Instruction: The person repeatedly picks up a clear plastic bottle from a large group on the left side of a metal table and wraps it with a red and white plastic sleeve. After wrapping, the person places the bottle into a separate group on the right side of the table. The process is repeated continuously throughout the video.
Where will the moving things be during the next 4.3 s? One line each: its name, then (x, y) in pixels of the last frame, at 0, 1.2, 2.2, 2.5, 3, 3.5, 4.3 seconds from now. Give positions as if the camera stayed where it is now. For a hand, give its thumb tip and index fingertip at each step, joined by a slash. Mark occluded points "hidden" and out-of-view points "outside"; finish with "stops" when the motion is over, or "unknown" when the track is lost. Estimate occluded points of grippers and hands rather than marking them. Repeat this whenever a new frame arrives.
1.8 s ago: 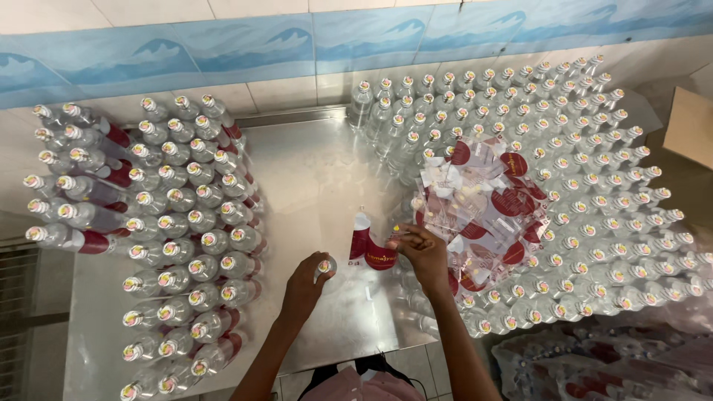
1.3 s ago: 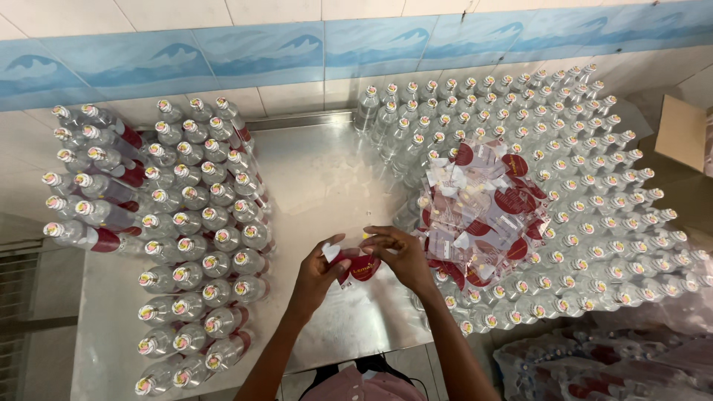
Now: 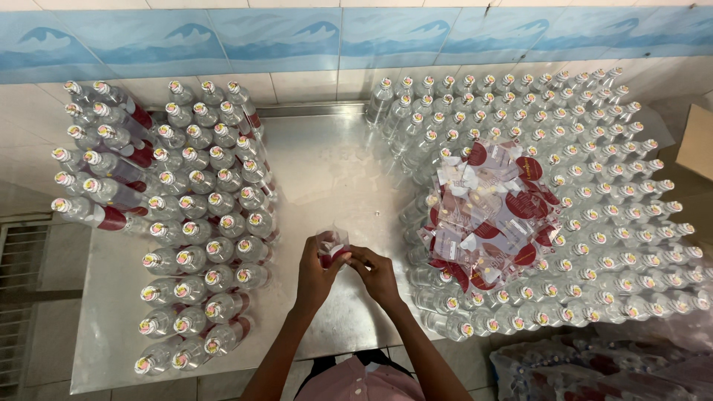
clear plastic bottle: (334, 254) (335, 261) (337, 260) (339, 259) (340, 255) (298, 146) hidden
red and white plastic sleeve: (333, 248) (334, 270) (336, 271) (337, 270) (338, 267) (297, 159) hidden
left hand: (349, 254)/(331, 234) (347, 274)/(323, 238) (346, 267)/(334, 246) (345, 267)/(335, 245) (345, 262)/(336, 245) (292, 136)/(291, 132) (333, 98)/(337, 78)
right hand: (347, 260)/(344, 247) (328, 278)/(341, 244) (328, 273)/(339, 246) (330, 274)/(339, 245) (328, 270)/(340, 242) (387, 277)/(395, 249) (473, 192)/(482, 164)

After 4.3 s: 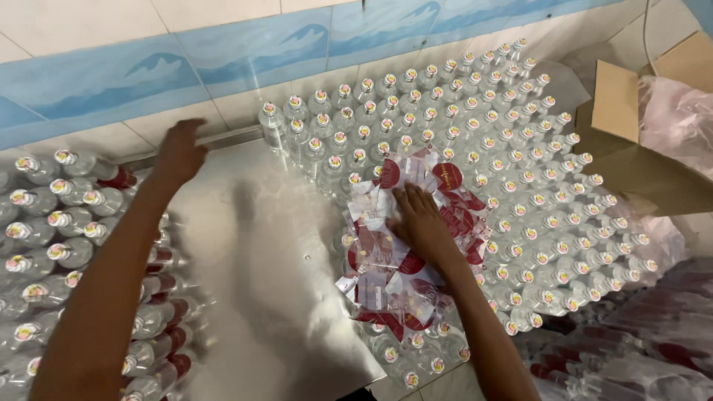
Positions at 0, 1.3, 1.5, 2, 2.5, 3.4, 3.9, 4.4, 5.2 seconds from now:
clear plastic bottle: (274, 129) (261, 335) (261, 339) (259, 346) (256, 354) (256, 354) (256, 354) (255, 352) (261, 343)
red and white plastic sleeve: hidden (299, 351) (272, 400) outside (209, 381) (238, 351) (240, 357) (243, 379) (255, 368)
left hand: (205, 143)/(204, 118) (255, 350)/(263, 324) (260, 345)/(266, 327) (269, 385)/(263, 346) (253, 357)/(236, 339) (234, 353)/(232, 341) (230, 349)/(231, 335) (238, 358)/(242, 342) (238, 355)/(234, 329)
right hand: (389, 224)/(393, 191) (343, 311)/(350, 292) (313, 343)/(317, 316) (253, 395)/(236, 376) (253, 359)/(253, 334) (272, 333)/(263, 329) (272, 345)/(260, 335) (260, 369)/(260, 333) (250, 362)/(265, 316)

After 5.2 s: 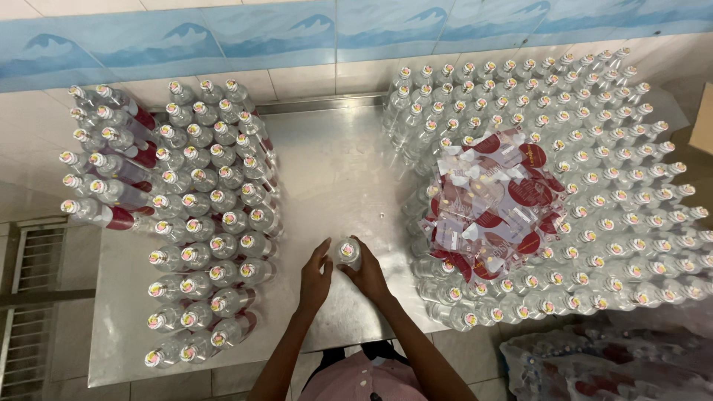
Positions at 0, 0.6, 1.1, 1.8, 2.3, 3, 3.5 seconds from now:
clear plastic bottle: (349, 253) (349, 254) (348, 254) (329, 271) (256, 310) (252, 303) (268, 299)
red and white plastic sleeve: (349, 262) (349, 263) (348, 263) (338, 273) (268, 303) (265, 296) (278, 293)
clear plastic bottle: (409, 124) (409, 124) (409, 124) (409, 124) (409, 124) (408, 132) (369, 263)
left hand: (329, 259)/(328, 239) (354, 258)/(347, 240) (356, 259)/(346, 241) (326, 278)/(317, 263) (255, 317)/(238, 303) (266, 307)/(246, 289) (356, 249)/(353, 231)
right hand: (336, 267)/(352, 236) (339, 265)/(350, 238) (339, 266)/(348, 239) (336, 288)/(348, 249) (474, 209)/(471, 196) (394, 133)/(399, 123) (359, 265)/(365, 256)

